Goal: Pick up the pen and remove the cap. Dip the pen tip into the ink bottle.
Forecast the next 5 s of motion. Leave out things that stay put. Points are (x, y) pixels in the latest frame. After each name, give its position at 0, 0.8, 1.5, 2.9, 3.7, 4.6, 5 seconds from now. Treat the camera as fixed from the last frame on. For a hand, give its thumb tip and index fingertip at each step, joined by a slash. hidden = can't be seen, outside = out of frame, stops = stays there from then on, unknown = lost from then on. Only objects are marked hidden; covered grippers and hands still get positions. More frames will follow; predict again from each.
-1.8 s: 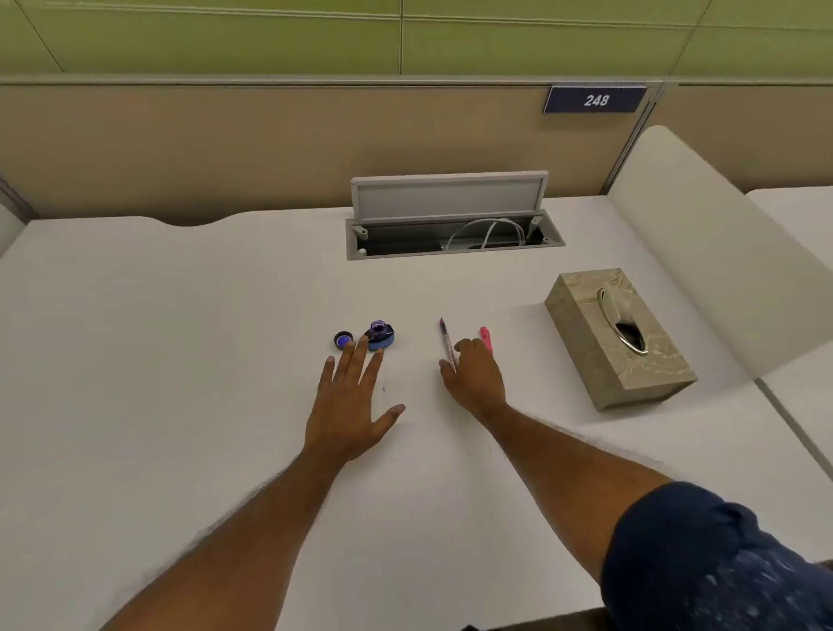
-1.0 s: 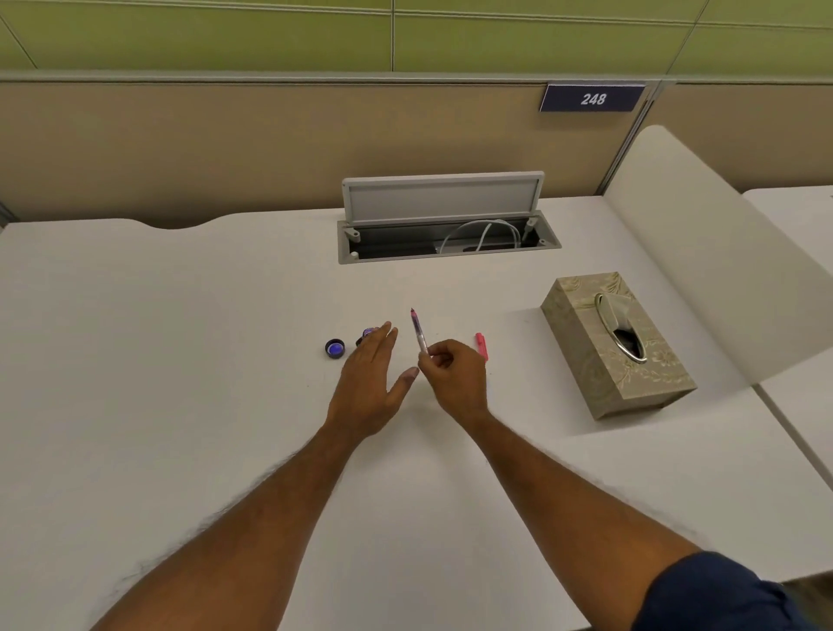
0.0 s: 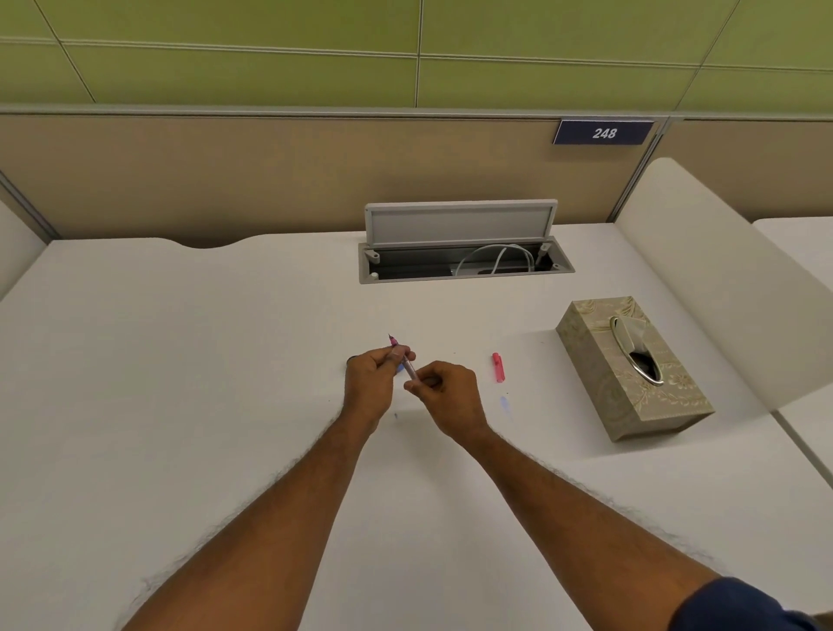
metallic pink pen barrel: (413, 373) (416, 359) (421, 360) (469, 392) (484, 389) hidden hidden
left hand: (398, 349)/(408, 355) (405, 339)/(420, 347) (409, 337)/(416, 338) (398, 339)/(397, 350) (404, 346)/(405, 360) stops
right hand: (406, 383)/(413, 381) (411, 359)/(417, 359) (426, 354)/(410, 368) (470, 393)/(472, 394) (481, 385)/(494, 390) (451, 378)/(463, 374) (432, 388)/(432, 381)

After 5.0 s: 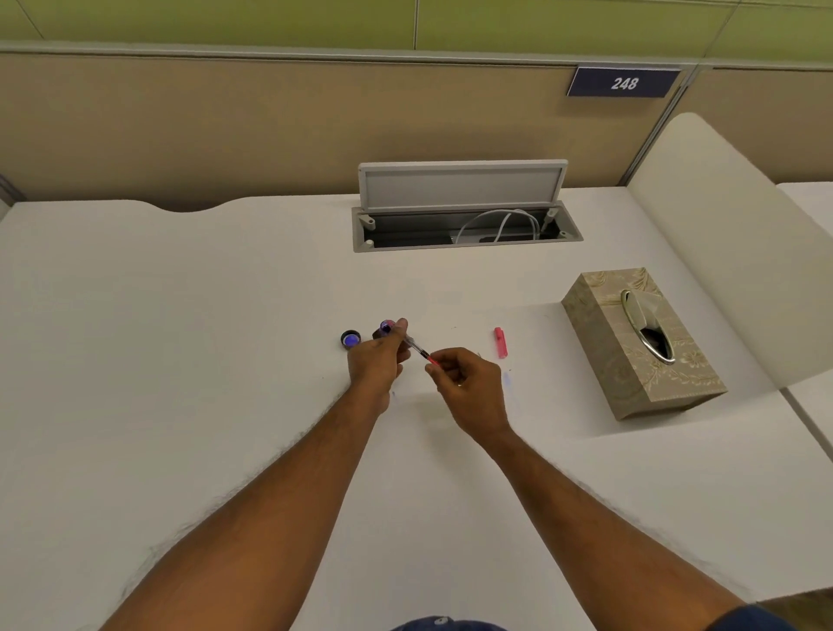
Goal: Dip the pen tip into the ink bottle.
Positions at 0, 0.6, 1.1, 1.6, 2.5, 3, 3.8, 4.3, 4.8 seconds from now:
pink fountain pen (nib section with ink converter): (411, 343) (405, 323) (397, 317) (393, 313) stops
left hand: (403, 320)/(406, 337) (371, 319)/(373, 324) (393, 322)/(389, 314) stops
right hand: (432, 367)/(432, 359) (435, 323)/(433, 324) (403, 296)/(406, 297) (389, 293)/(395, 293) (383, 285)/(389, 280) (390, 286)/(393, 284) (388, 287)/(400, 288) (389, 292)/(398, 288) (392, 293)/(392, 288)

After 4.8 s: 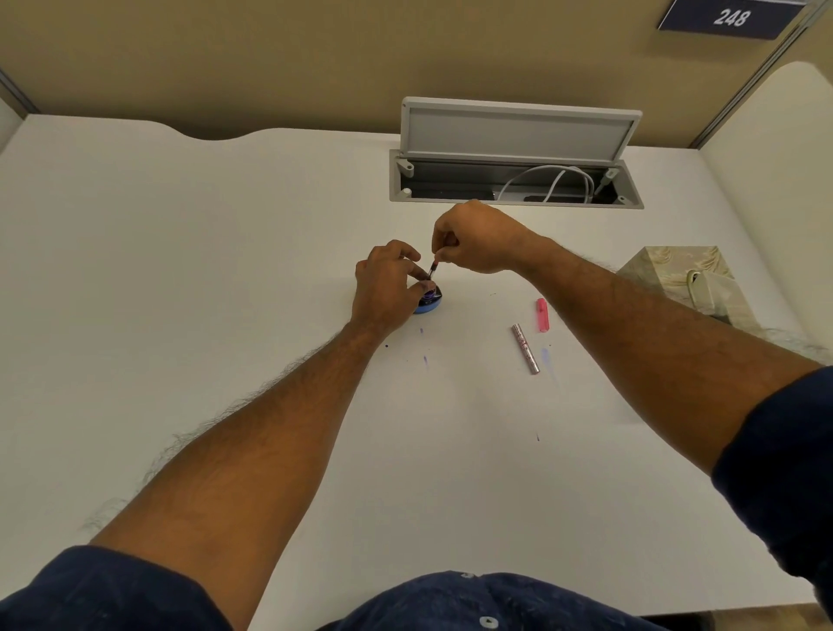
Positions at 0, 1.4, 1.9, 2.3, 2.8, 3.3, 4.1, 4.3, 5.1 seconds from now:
pink fountain pen (nib section with ink converter): (431, 273) (432, 276) (433, 274) (433, 274) (431, 274) (432, 273) (431, 272) (437, 274) (460, 284)
left hand: (431, 281)/(421, 277) (434, 286)/(422, 281) (433, 283)/(423, 280) (433, 281)/(422, 276) (431, 281)/(421, 276) (431, 280)/(422, 276) (436, 281)/(424, 268) (425, 281)/(419, 260) (428, 307)/(427, 312)
right hand: (435, 251)/(435, 246) (427, 245)/(447, 251) (434, 247)/(447, 251) (438, 249)/(438, 244) (433, 244)/(441, 243) (432, 244)/(443, 242) (434, 257)/(438, 256) (446, 256)/(448, 258) (483, 289)/(477, 290)

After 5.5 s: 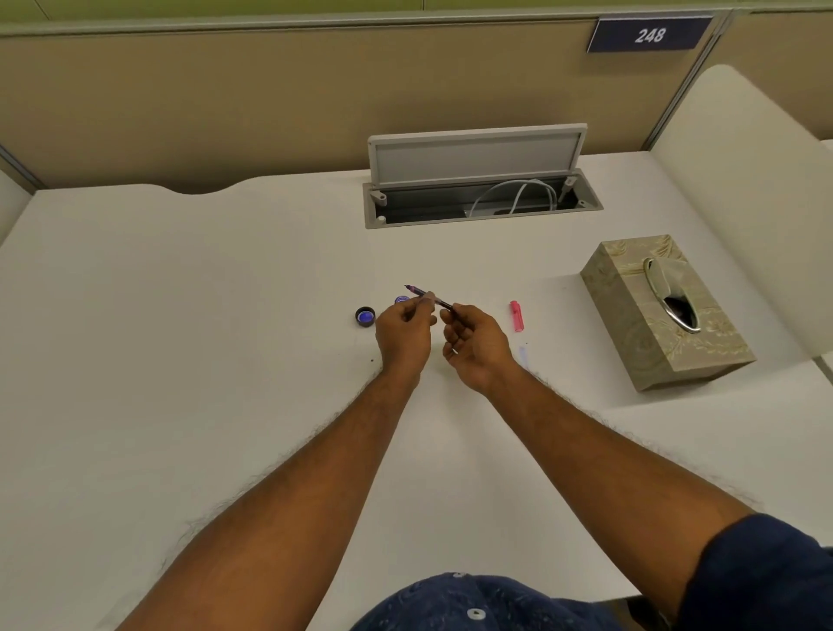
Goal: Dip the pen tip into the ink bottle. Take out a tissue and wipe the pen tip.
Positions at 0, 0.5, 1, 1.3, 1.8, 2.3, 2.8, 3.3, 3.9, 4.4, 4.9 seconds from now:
pink fountain pen (nib section with ink converter): (433, 299) (462, 308) (492, 313) (507, 321) (518, 321) (502, 325) (494, 320) (474, 330) (454, 329) (463, 323) (461, 331)
white tissue: (666, 278) (666, 278) (666, 278) (666, 272) (666, 266) (681, 263) (621, 249) (481, 285) (455, 283) (461, 281) (447, 282)
left hand: (428, 297)/(433, 304) (456, 296)/(455, 300) (490, 298)/(482, 301) (504, 304)/(495, 306) (516, 306)/(508, 308) (504, 308)/(492, 310) (495, 302)/(482, 300) (475, 309)/(465, 303) (458, 309)/(451, 302) (465, 302)/(457, 298) (468, 306)/(456, 300)
right hand: (454, 311)/(450, 312) (493, 320)/(479, 326) (618, 297)/(630, 287) (648, 283)/(697, 272) (681, 268)/(685, 272) (714, 256)/(706, 264) (661, 247)/(658, 244) (508, 286)/(506, 280) (494, 303)/(463, 285) (489, 299)/(469, 285) (471, 290)/(459, 279)

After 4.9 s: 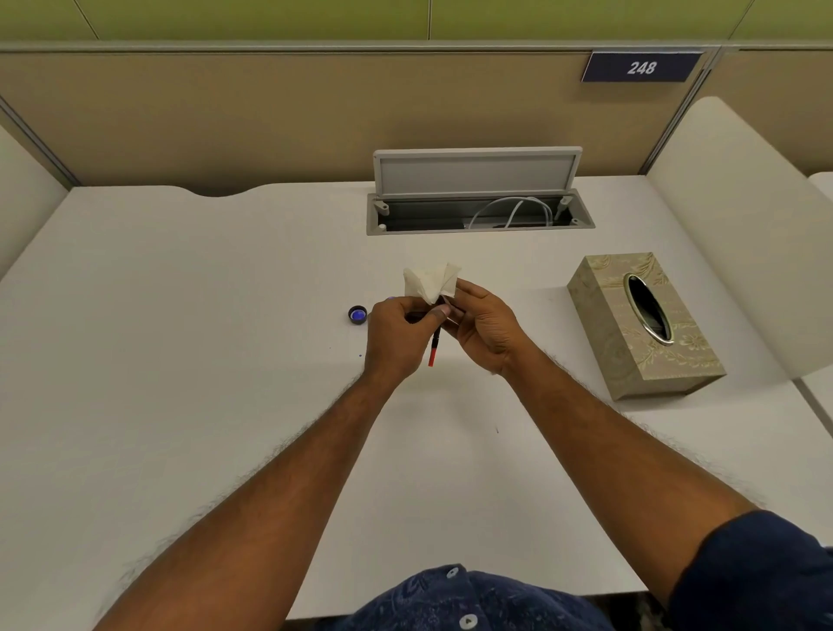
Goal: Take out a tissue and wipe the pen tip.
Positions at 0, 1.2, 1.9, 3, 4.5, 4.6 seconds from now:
white tissue: (431, 282) (451, 276) (437, 290) stops
left hand: (444, 303)/(435, 299) (437, 307)/(428, 300) (436, 303)/(426, 299) (427, 309)/(429, 306) stops
right hand: (449, 289)/(439, 278) (463, 279)/(466, 265) (450, 281)/(444, 269) (448, 284)/(441, 276) stops

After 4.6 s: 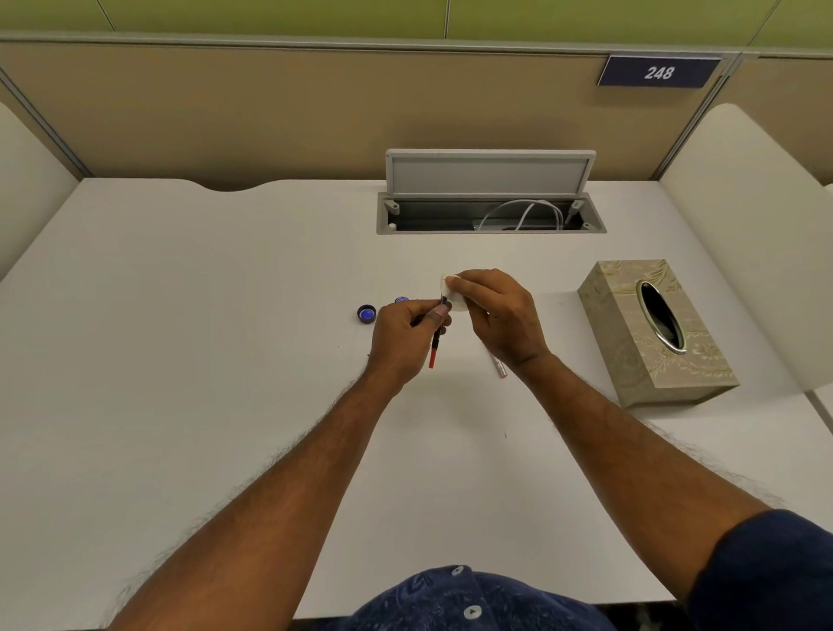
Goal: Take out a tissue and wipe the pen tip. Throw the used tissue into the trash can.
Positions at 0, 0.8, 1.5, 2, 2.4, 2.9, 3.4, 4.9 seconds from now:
pink fountain pen (nib section with ink converter): (439, 327) (442, 328) (442, 336) (432, 322) (454, 347) (443, 351) (441, 340) (422, 306)
metallic pink pen barrel: (498, 363) (498, 363) (498, 363) (498, 363) (498, 363) (498, 363) (503, 345) (462, 365)
white tissue: (453, 294) (447, 301) (447, 296) (462, 322) (467, 347) (462, 338) stops
left hand: (438, 306)/(441, 305) (436, 309)/(450, 310) (438, 317)/(451, 317) (429, 308)/(438, 303) (450, 336)/(462, 331) (441, 338)/(448, 335) (440, 328)/(447, 324) (420, 291)/(420, 290)
right hand: (461, 292)/(457, 276) (462, 291)/(454, 282) (461, 291)/(464, 281) (474, 320)/(471, 300) (470, 348)/(469, 336) (497, 346)/(498, 343) (494, 363)/(503, 368) (449, 383)/(455, 384)

